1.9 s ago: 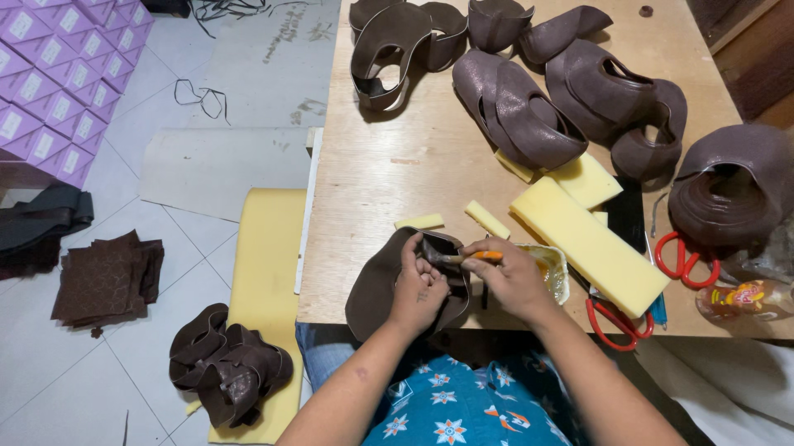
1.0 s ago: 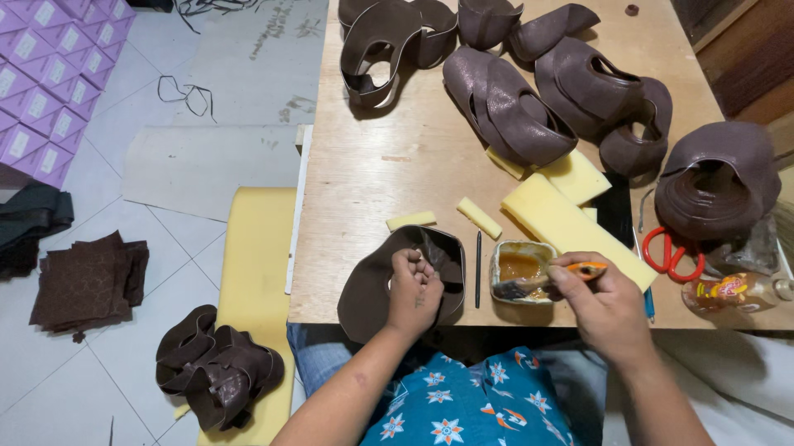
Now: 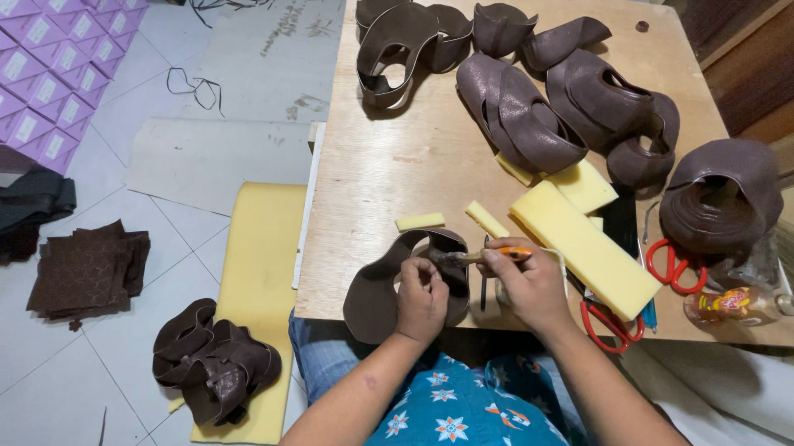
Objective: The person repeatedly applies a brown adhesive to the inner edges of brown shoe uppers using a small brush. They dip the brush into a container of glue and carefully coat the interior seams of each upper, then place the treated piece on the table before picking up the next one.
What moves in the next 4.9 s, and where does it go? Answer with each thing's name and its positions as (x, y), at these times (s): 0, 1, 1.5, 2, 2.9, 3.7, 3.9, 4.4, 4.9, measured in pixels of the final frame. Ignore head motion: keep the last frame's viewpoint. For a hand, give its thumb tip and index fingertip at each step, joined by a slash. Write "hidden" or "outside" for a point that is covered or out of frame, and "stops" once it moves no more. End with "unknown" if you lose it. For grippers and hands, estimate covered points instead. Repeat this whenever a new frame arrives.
orange-handled glue brush: (484, 256) (560, 258) (563, 278) (473, 276) (502, 257) (542, 254) (545, 268) (523, 277) (497, 248)
left hand: (439, 278)/(429, 266) (429, 270)/(417, 262) (430, 270)/(415, 260) (424, 263)/(411, 255) (429, 270)/(416, 261) (431, 277)/(409, 238) (431, 277)/(407, 237) (435, 282)/(416, 237) (433, 279)/(413, 234)
right hand: (493, 255)/(490, 250) (563, 249)/(565, 251) (566, 273)/(569, 265) (474, 281)/(475, 270) (515, 240)/(510, 242) (540, 246)/(547, 243) (535, 258)/(544, 253) (525, 274)/(526, 267) (491, 230)/(498, 238)

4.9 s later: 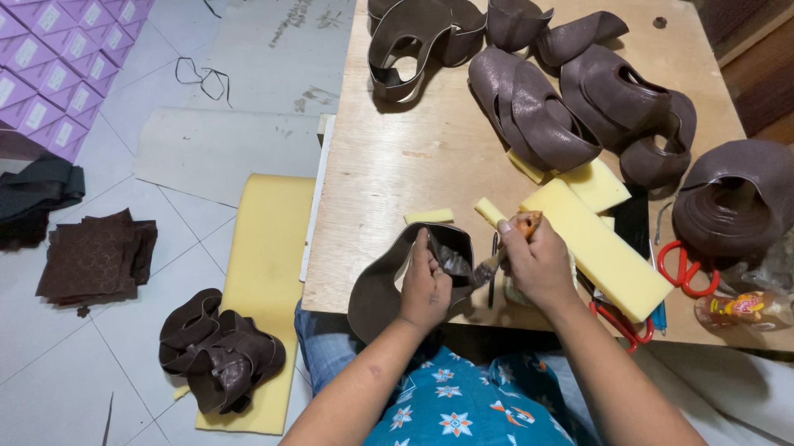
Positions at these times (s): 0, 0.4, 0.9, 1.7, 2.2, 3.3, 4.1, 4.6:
orange-handled glue brush: (506, 245) (565, 253) (587, 260) (582, 276) (495, 282) (476, 272) (467, 279) (568, 274)
brown leather shoe upper: (397, 280) (403, 270) (402, 270) (396, 267) (437, 230) (407, 219) (402, 232) (404, 217)
left hand: (439, 275)/(421, 230) (438, 275)/(441, 232) (429, 269)/(435, 240) (422, 289)/(435, 294) (413, 269)/(411, 268) (415, 273)/(405, 253) (417, 283)/(411, 267) (419, 272)/(410, 250)
right hand: (500, 227)/(506, 235) (567, 239)/(567, 241) (579, 263)/(582, 255) (593, 271)/(581, 260) (493, 287)/(492, 280) (475, 272)/(478, 267) (467, 282)/(471, 277) (559, 274)/(566, 268)

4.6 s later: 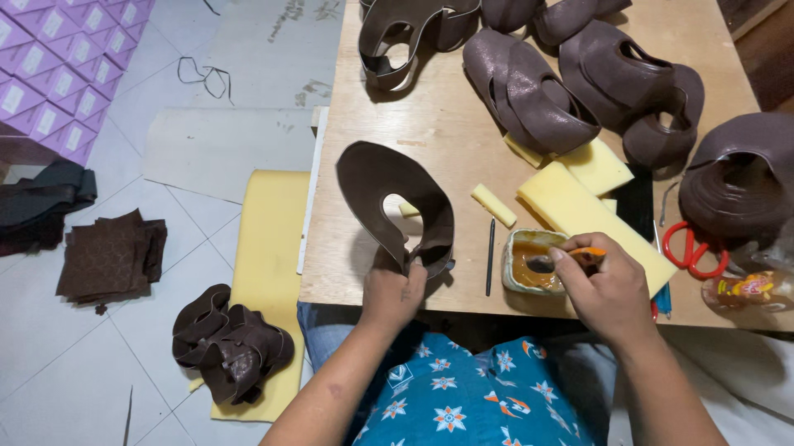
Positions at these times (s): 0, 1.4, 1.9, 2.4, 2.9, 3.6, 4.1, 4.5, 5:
orange-handled glue brush: (566, 259) (471, 256) (456, 262) (479, 275) (581, 253) (459, 253) (485, 241) (480, 265) (459, 259)
brown leather shoe upper: (399, 207) (422, 210) (397, 214) (401, 214) (435, 192) (448, 188) (452, 196) (460, 201) (442, 189)
left hand: (417, 262)/(407, 240) (417, 259)/(414, 243) (411, 264)/(412, 250) (414, 261)/(416, 254) (425, 251)/(406, 224) (420, 242)/(411, 224) stops
right hand: (557, 259)/(564, 253) (466, 262)/(469, 257) (455, 269)/(457, 258) (475, 274)/(478, 268) (571, 253)/(579, 244) (451, 261)/(452, 247) (484, 243)/(490, 235) (475, 273)/(478, 262) (452, 264)/(455, 251)

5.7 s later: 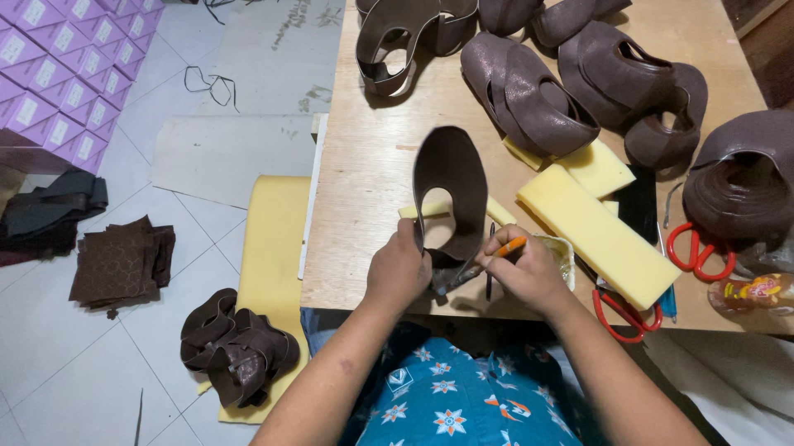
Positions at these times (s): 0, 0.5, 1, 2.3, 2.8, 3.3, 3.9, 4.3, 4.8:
orange-handled glue brush: (484, 263) (457, 253) (470, 257) (442, 270) (448, 282) (465, 275) (499, 205) (522, 195) (557, 119)
brown leather shoe upper: (450, 203) (452, 202) (431, 195) (411, 211) (391, 212) (425, 209) (424, 208) (457, 196) (491, 117)
left hand: (425, 255)/(409, 233) (420, 252)/(407, 228) (418, 241)/(398, 226) (396, 258)/(391, 241) (400, 261)/(402, 256) (407, 258)/(399, 236) (425, 262)/(420, 241) (408, 220)/(421, 215) (421, 214)/(411, 213)
right hand: (483, 260)/(487, 255) (449, 264)/(453, 256) (469, 264)/(470, 254) (444, 278)/(439, 270) (451, 290)/(450, 283) (463, 284)/(465, 273) (479, 214)/(489, 197) (505, 208)/(509, 200) (531, 125)/(536, 120)

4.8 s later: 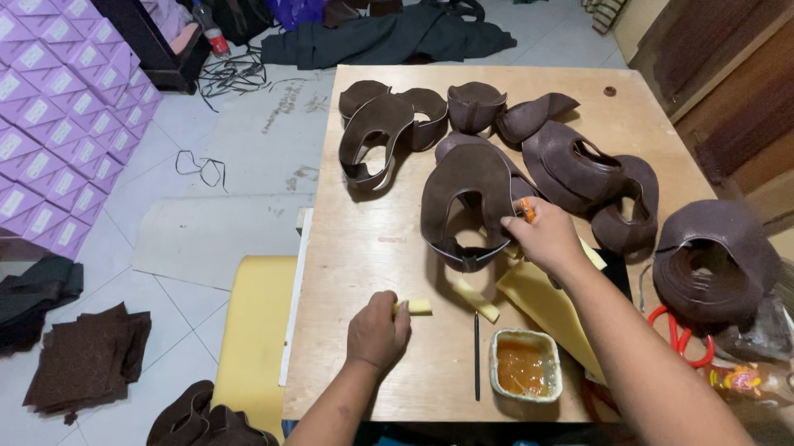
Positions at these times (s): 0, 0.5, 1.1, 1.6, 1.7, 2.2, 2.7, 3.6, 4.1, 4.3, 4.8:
orange-handled glue brush: (527, 214) (590, 115) (689, 103) (562, 193) (542, 218) (565, 247) (510, 363) (454, 349) (462, 320) (452, 330) (530, 330)
brown leather shoe upper: (468, 204) (526, 117) (600, 116) stops
brown leather shoe upper: (516, 173) (516, 173) (516, 173) (516, 173) (497, 189) (516, 201) (410, 285) (362, 354) (377, 360) stops
small yellow foam strip: (411, 306) (408, 308) (400, 319) (408, 308) (407, 309) (412, 307) (428, 306) (460, 303) stops
left hand: (406, 305)/(395, 304) (404, 311)/(388, 292) (392, 312)/(374, 295) (401, 308)/(386, 296) (400, 310)/(387, 297) (417, 321)/(406, 303) (432, 298)/(439, 291) (435, 346)/(416, 343) (445, 343)/(426, 319) (442, 345)/(422, 312) (424, 333)/(412, 309)
right hand: (504, 220)/(508, 214) (563, 121)/(572, 114) (665, 84)/(681, 77) (539, 207)/(544, 208) (525, 232)/(539, 221) (541, 246)/(549, 226) (492, 338)/(481, 309) (427, 359)/(429, 345) (452, 336)/(459, 321) (455, 346)/(461, 330) (511, 320)/(520, 322)

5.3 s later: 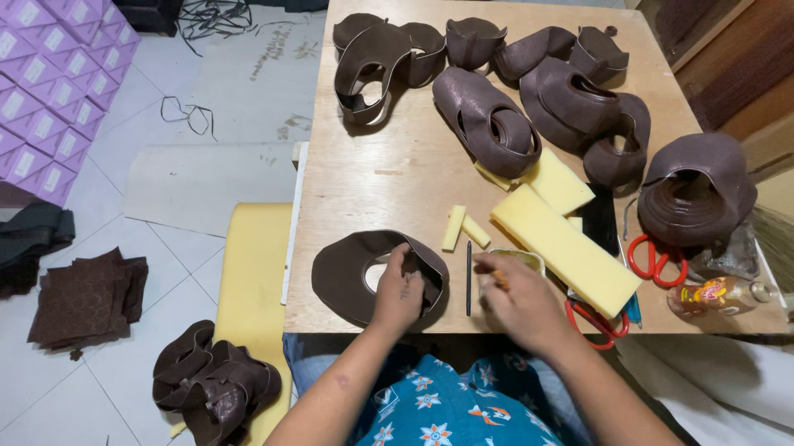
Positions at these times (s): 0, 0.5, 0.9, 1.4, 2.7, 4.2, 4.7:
orange-handled glue brush: (496, 276) (450, 269) (454, 262) (544, 258) (431, 267) (447, 261) (430, 268)
left hand: (418, 274)/(409, 246) (408, 272)/(406, 267) (417, 279)/(404, 269) (414, 258)/(410, 248) (408, 251)/(413, 244) (391, 241)/(394, 243) (390, 239)/(390, 245)
right hand: (484, 282)/(479, 258) (442, 280)/(445, 271) (438, 273)/(435, 266) (535, 251)/(534, 254) (427, 273)/(430, 256) (450, 262)/(447, 255) (431, 282)/(433, 269)

